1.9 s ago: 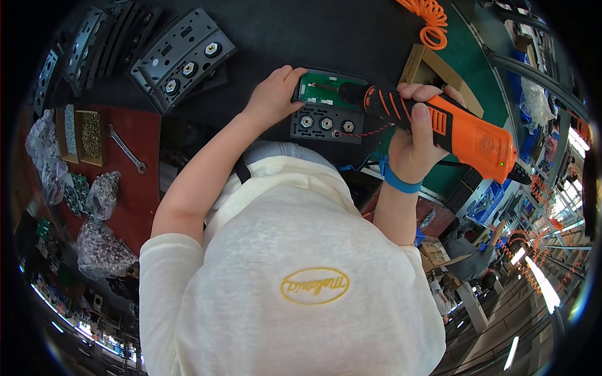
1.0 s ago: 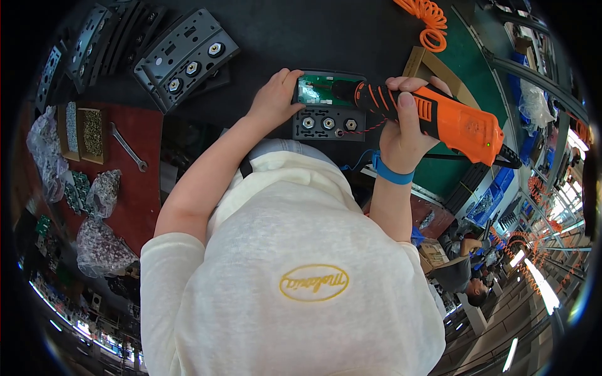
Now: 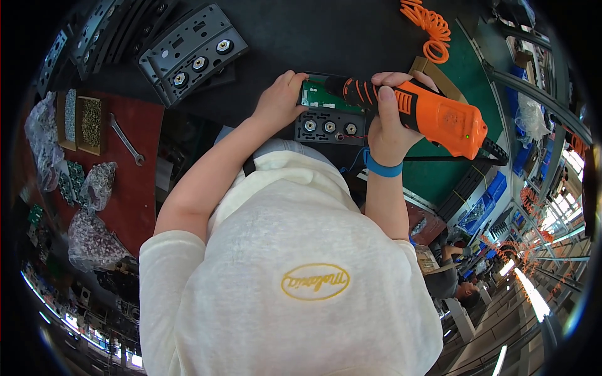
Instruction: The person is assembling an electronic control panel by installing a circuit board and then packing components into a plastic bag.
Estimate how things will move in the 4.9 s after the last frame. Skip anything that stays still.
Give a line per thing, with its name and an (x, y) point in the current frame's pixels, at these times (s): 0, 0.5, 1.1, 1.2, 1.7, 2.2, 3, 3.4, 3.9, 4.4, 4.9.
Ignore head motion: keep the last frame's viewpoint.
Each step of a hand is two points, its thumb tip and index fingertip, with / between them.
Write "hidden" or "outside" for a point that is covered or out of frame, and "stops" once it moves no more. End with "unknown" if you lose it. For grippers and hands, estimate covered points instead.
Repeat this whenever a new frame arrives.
orange electric screwdriver: (432, 117) (432, 113) (441, 123) (444, 126) (453, 136) (453, 136) (444, 148) (431, 147) (411, 137) (408, 180) (423, 195)
gray control panel with green circuit board: (332, 110) (332, 110) (333, 111) (333, 112) (332, 113) (336, 124) stops
left hand: (302, 107)/(305, 79) (301, 80)/(296, 83) (312, 88)/(306, 90) (314, 85)/(306, 90) (314, 79)/(311, 88) (324, 90)/(321, 98) (320, 99)/(323, 99) (321, 99)/(324, 99) (324, 98)/(328, 99) (322, 93)/(322, 97) (301, 85)/(321, 96)

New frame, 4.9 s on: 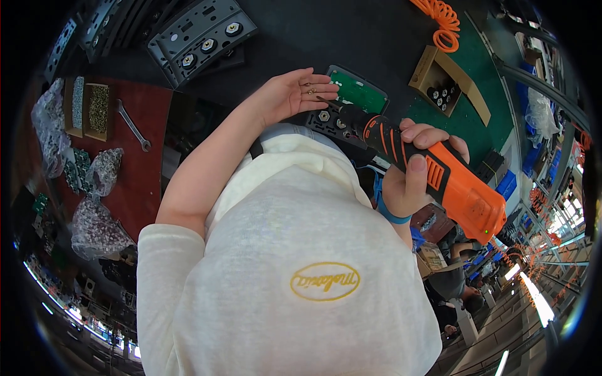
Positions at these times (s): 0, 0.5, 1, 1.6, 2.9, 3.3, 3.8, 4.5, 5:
orange electric screwdriver: (438, 172) (443, 176) (445, 177) (441, 178) (437, 166) (434, 163) (417, 147) (407, 131) (478, 197)
small brass screw: (310, 92) (319, 92) (322, 95) (318, 95) (321, 98) hidden hidden hidden hidden
left hand: (310, 68)/(331, 80) (316, 82)/(330, 88) (314, 86)/(323, 91) (315, 86)/(321, 95) (316, 94)/(322, 95) (315, 90)/(315, 93) (318, 99)/(312, 93) (317, 101)/(314, 96) (311, 99)/(307, 91)
right hand: (418, 160)/(456, 136) (422, 163)/(458, 143) (425, 161)/(467, 145) (419, 166)/(458, 145) (411, 147)/(455, 133) (406, 145)/(445, 125) (380, 125)/(425, 110) (365, 114)/(405, 99) (478, 201)/(504, 182)

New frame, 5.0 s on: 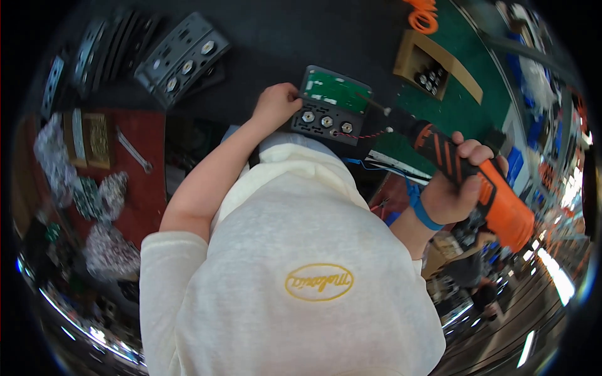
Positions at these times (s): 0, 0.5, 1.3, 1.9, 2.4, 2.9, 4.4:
orange electric screwdriver: (470, 179) (422, 227) (410, 190) (418, 203) stops
gray control panel with green circuit board: (331, 104) (331, 104) (331, 104) (331, 104) (331, 104) (331, 104) (346, 101)
left hand: (298, 103)/(294, 96) (273, 67)/(282, 66) (287, 88)/(292, 89) (394, 195)/(396, 185) (382, 136)/(377, 131) (183, 108)/(186, 94) (307, 138)/(322, 119)
right hand: (471, 183)/(500, 158) (434, 230)/(434, 224) (417, 183)/(418, 187) (418, 130)/(428, 128) (380, 160)/(380, 149) (442, 204)/(440, 209) (324, 146)/(339, 151)

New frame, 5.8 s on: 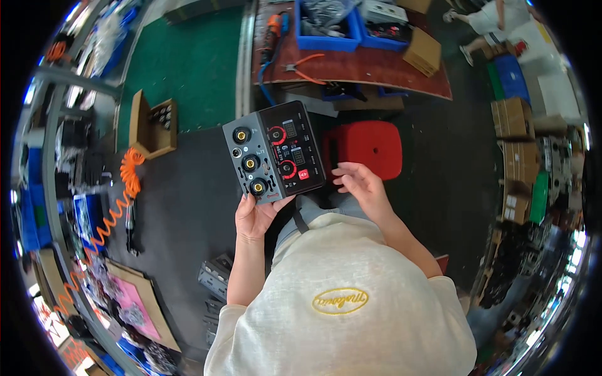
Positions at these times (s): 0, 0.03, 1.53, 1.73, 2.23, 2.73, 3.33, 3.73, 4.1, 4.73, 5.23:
gray control panel with green circuit board: (282, 151) (284, 150) (197, 182) (193, 185) (194, 191) hidden hidden hidden hidden hidden hidden
right hand: (347, 178)/(342, 168) (348, 179)/(343, 166) (366, 177)/(363, 171) (364, 173)/(361, 168) (403, 174)/(399, 167) (466, 193)/(463, 188) (482, 208)/(482, 204) (509, 151)/(507, 148) (516, 129)/(514, 126) (512, 65)/(510, 64) (514, 80)/(514, 82)

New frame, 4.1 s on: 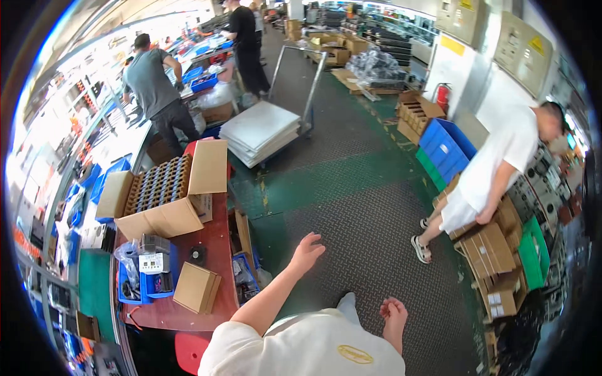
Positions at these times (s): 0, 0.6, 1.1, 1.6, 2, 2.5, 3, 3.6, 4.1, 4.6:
clear plastic bag of black parts: hidden hidden (483, 202) (483, 202) (483, 202) (481, 207) (491, 176) (480, 190) (477, 242) (445, 314)
left hand: (321, 249)/(316, 237) (305, 163)/(300, 162) (372, 109)/(371, 110) (412, 111)/(410, 113) (444, 139)/(443, 141) (445, 138)/(442, 140) (468, 160)/(468, 163) (482, 199)/(478, 202) (486, 244)/(492, 251) (459, 318)/(463, 319)
right hand: (391, 302)/(389, 298) (395, 169)/(395, 166) (424, 172)/(426, 174) (457, 176)/(460, 180) (472, 183)/(477, 187) (474, 195)/(477, 197) (496, 178)/(494, 178) (498, 180)/(493, 179) (496, 237)/(489, 236) (440, 311)/(434, 316)

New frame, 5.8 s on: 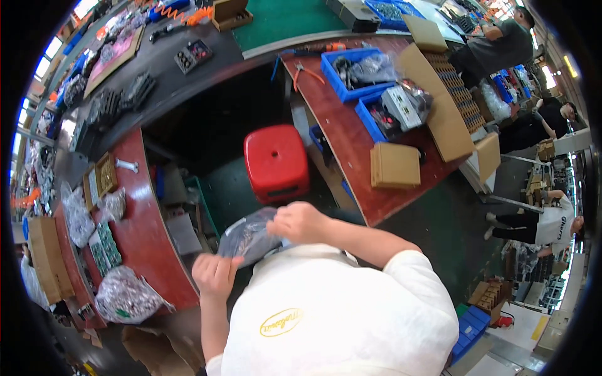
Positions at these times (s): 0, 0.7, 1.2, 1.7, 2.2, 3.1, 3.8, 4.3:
clear plastic bag of black parts: (250, 236) (170, 197) (136, 241) (182, 256) (225, 258) (237, 214) stops
left hand: (240, 255)/(225, 263) (185, 223)/(178, 222) (172, 247)/(171, 255) (207, 240)/(212, 243) (241, 237)/(244, 238) (255, 223)/(258, 224) stops
right hand: (278, 233)/(277, 230) (208, 197)/(201, 194) (164, 224)/(161, 221) (200, 183)/(201, 181) (197, 190)/(198, 186) (193, 225)/(191, 224) (200, 208)/(202, 208) (189, 229)/(185, 228)

